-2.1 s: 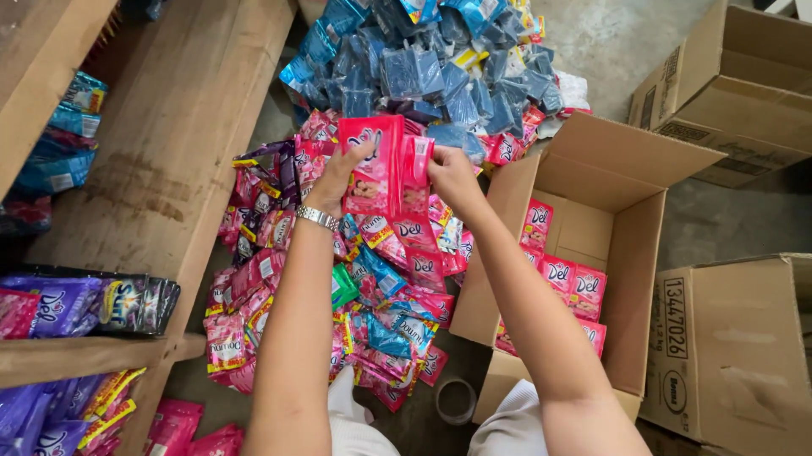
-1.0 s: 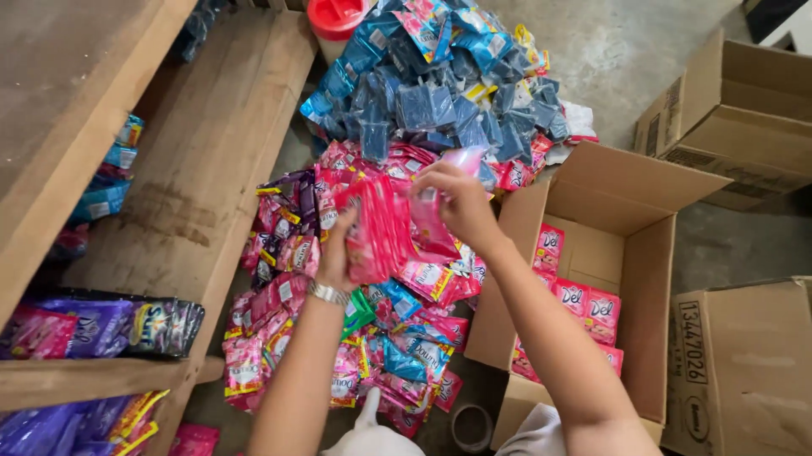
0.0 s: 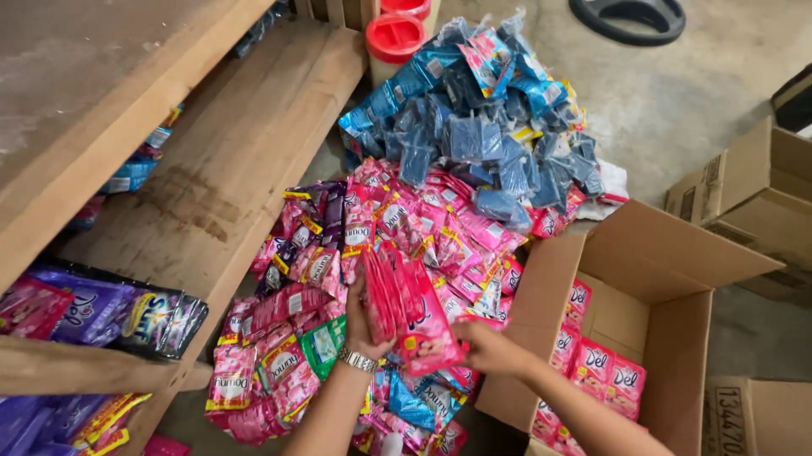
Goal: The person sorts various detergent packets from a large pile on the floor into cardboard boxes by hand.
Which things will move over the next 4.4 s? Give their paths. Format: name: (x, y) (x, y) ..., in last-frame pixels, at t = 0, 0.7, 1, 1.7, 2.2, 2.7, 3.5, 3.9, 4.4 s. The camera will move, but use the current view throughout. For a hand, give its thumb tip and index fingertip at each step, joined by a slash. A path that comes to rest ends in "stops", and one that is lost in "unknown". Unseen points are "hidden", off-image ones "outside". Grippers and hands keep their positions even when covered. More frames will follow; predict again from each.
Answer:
pink Del sachet strip: (409, 308) (410, 305) (412, 310) (426, 313) (412, 305) (424, 331) (429, 320) (444, 324) (427, 310)
left hand: (360, 274)/(385, 265) (363, 283)/(390, 275) (378, 289)/(403, 284) (405, 287)/(423, 278) (386, 286)/(394, 306) (420, 309)/(424, 313) (406, 301)/(416, 310) (426, 304)/(440, 313) (397, 289)/(417, 295)
right hand: (453, 367)/(435, 346) (467, 327)/(460, 310) (465, 326)/(450, 305) (455, 313)/(458, 301) (454, 331)/(451, 280) (465, 312)/(462, 303) (467, 329)/(475, 333) (469, 298)/(462, 299) (460, 355)/(459, 325)

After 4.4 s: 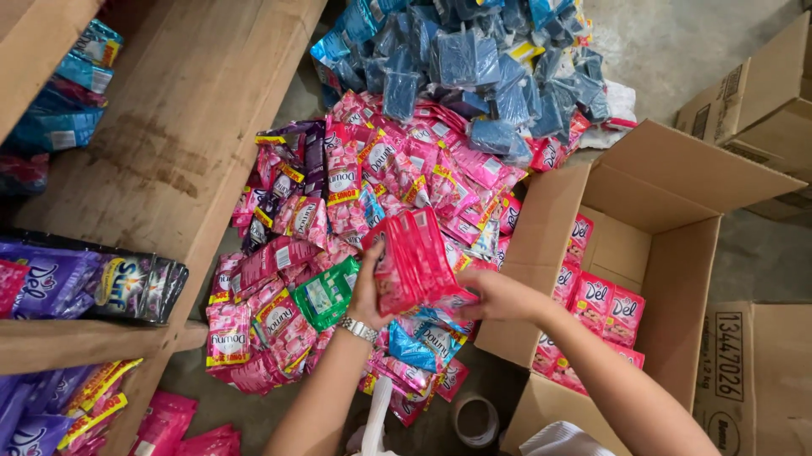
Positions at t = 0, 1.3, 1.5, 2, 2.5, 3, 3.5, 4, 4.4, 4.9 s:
pink Del sachet strip: (414, 262) (578, 337) (633, 317) (621, 269) (589, 272) (601, 272) (619, 259) stops
left hand: (379, 242)/(401, 249) (592, 294)/(566, 278) (607, 275)/(594, 260) (577, 278)/(574, 259) (567, 282)/(560, 263) (581, 306)/(574, 241) (555, 322)/(531, 260) (548, 314)/(541, 256) (575, 262)/(583, 242) (604, 251)/(615, 232)
right hand: (449, 310)/(448, 278) (601, 326)/(592, 310) (654, 314)/(630, 307) (632, 261)/(623, 257) (597, 256)/(604, 254) (615, 252)/(635, 254) (672, 305)/(673, 285) (640, 291)/(636, 275) (598, 274)/(599, 246) (609, 264)/(619, 242)

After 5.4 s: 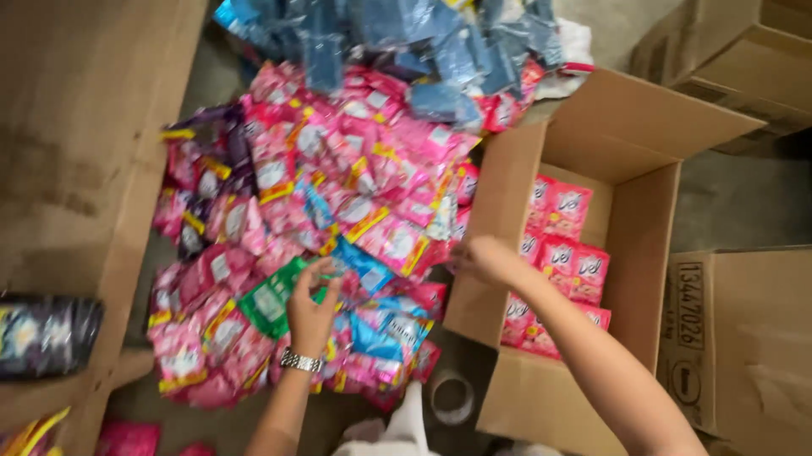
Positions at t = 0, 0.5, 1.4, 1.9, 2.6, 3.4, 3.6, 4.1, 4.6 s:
pink Del sachet strip: (434, 257) (447, 256) (389, 333) (452, 366) (391, 247) (378, 293) (391, 322) (431, 265) (405, 292)
left hand: (338, 278)/(329, 259) (419, 349)/(421, 304) (389, 327)/(361, 262) (448, 374)/(422, 275) (275, 263)/(290, 245) (334, 310)/(339, 270) (381, 340)/(379, 307) (389, 289)/(377, 253) (389, 301)/(382, 290)
right hand: (454, 263)/(454, 256) (439, 293)/(439, 289) (477, 380)/(463, 368) (571, 434)/(570, 448) (529, 234)/(532, 222) (417, 321)/(411, 312) (415, 326)/(412, 316) (439, 265)/(433, 252) (428, 277)/(429, 252)

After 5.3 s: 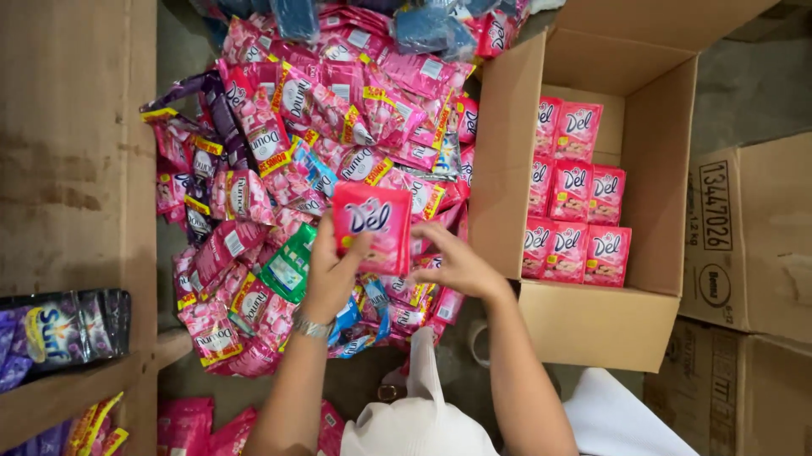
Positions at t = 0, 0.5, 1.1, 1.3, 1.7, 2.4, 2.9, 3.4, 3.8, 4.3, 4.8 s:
pink Del sachet strip: (372, 228) (287, 287) (371, 258) (377, 257) (393, 257) (387, 240) (364, 239) (443, 263) (465, 289) (428, 282) (395, 262)
left hand: (368, 233)/(359, 207) (215, 310)/(189, 265) (357, 269)/(354, 251) (361, 265)/(359, 252) (378, 269)/(358, 247) (370, 263)/(360, 250) (351, 231)/(340, 208) (416, 254)/(424, 263) (443, 261)/(452, 244) (442, 285)/(420, 259) (413, 293)/(379, 234)
right hand: (410, 282)/(406, 232) (434, 246)/(424, 218) (448, 203)/(469, 182) (414, 242)/(406, 246) (408, 244)/(404, 240) (389, 278)/(407, 242) (364, 279)/(380, 228) (454, 275)/(451, 249) (469, 293)/(478, 274) (450, 300)/(462, 263) (444, 270)/(434, 243)

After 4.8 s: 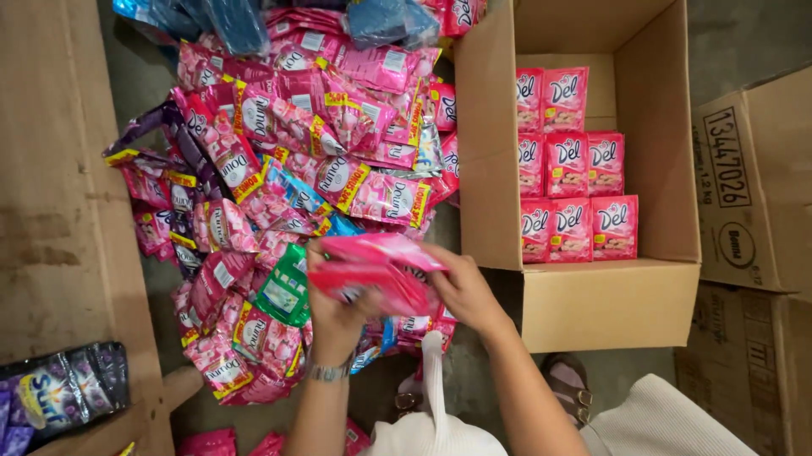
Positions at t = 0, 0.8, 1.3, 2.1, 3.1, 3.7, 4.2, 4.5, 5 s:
pink Del sachet strip: (374, 272) (401, 271) (461, 257) (681, 60) (607, 63) (614, 57) (607, 76) stops
left hand: (392, 308)/(350, 246) (359, 254)/(384, 250) (418, 232)/(418, 213) (440, 194)/(421, 169) (459, 195)/(442, 172) (452, 200)/(435, 177) (428, 219)/(406, 189) (391, 224)/(371, 187) (395, 302)/(395, 293)
right hand: (430, 269)/(416, 242) (449, 283)/(433, 270) (450, 261)/(470, 212) (667, 70)/(679, 43) (608, 74)/(622, 59) (565, 56)/(567, 47) (590, 52)/(591, 43) (573, 18)/(577, 6) (433, 268)/(422, 262)

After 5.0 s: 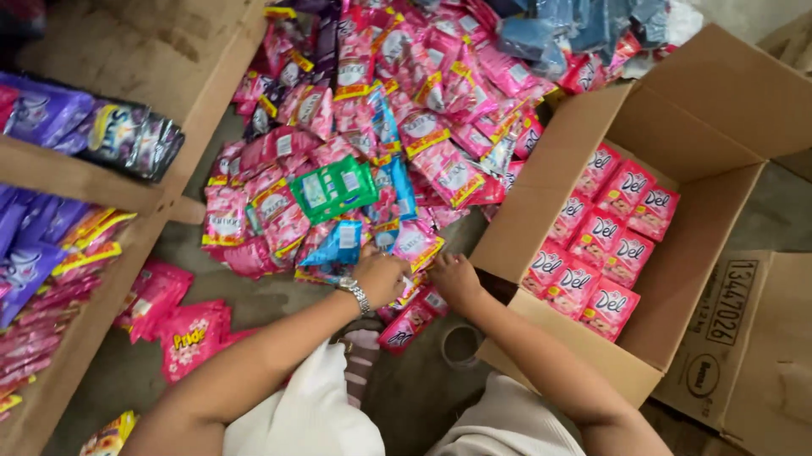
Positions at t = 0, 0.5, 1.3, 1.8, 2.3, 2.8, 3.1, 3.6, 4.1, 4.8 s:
pink Del sachet strip: (416, 314) (460, 245) (521, 210) (504, 212) (520, 213) (489, 236) (486, 229) (468, 227) (480, 237) (507, 223)
left hand: (402, 285)/(406, 279) (443, 273)/(447, 259) (505, 256)/(500, 196) (501, 224)/(495, 218) (507, 245)/(505, 210) (474, 203)/(492, 213) (479, 193)/(495, 213) (486, 204)/(494, 204) (494, 235)/(496, 198) (494, 202)/(474, 177)
right hand: (442, 284)/(436, 274) (478, 224)/(466, 204) (590, 185)/(578, 184) (524, 244)/(532, 198) (555, 208)/(545, 197) (525, 253)/(516, 220) (530, 261)/(503, 219) (503, 250)/(496, 239) (530, 215)/(531, 195) (545, 219)/(556, 189)

